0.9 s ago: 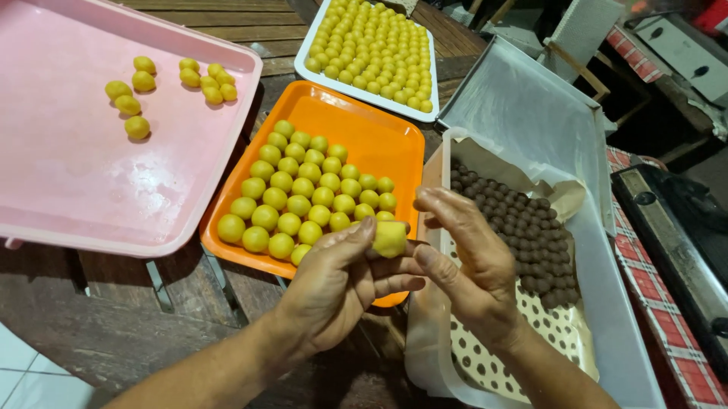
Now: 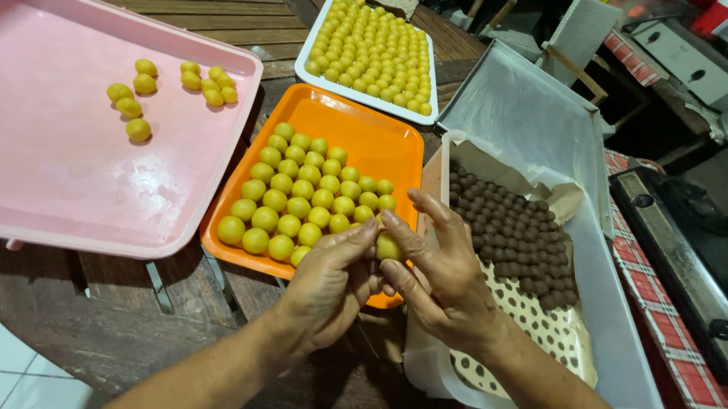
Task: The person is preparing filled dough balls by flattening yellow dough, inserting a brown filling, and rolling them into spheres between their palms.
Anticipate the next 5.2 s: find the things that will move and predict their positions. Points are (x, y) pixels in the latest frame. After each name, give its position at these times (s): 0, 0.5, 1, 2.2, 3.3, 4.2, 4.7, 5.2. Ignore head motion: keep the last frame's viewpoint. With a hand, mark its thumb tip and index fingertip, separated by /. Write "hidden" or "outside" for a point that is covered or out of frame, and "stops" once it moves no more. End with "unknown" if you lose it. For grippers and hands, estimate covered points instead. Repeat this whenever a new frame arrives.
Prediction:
yellow dough ball: (388, 245) (392, 245) (387, 257) hidden hidden hidden hidden outside
left hand: (380, 226)/(395, 231) (387, 232)/(401, 227) (389, 239)/(397, 233) outside/(192, 322) (135, 356)/(247, 291) (174, 383)/(252, 330) (142, 388)/(257, 342) (175, 361)/(261, 321)
right hand: (392, 266)/(390, 215) (420, 251)/(416, 204) (418, 254)/(411, 213) outside/(166, 344) outside/(184, 358) outside outside/(161, 374) outside/(215, 356)

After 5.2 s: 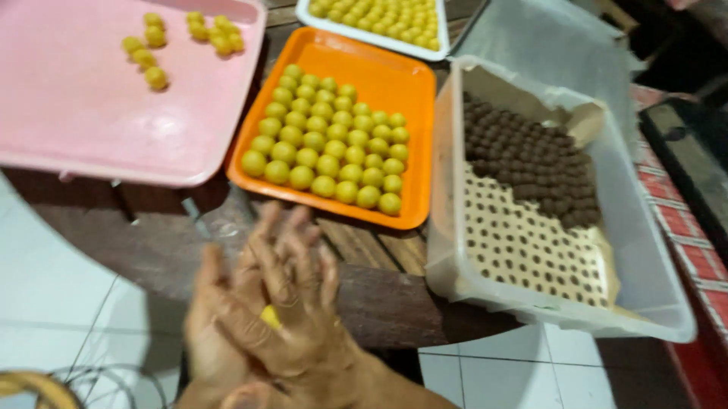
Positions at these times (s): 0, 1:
left hand: (223, 248)/(294, 217) (206, 246)/(281, 206)
right hand: (252, 298)/(257, 250) (259, 302)/(250, 214)

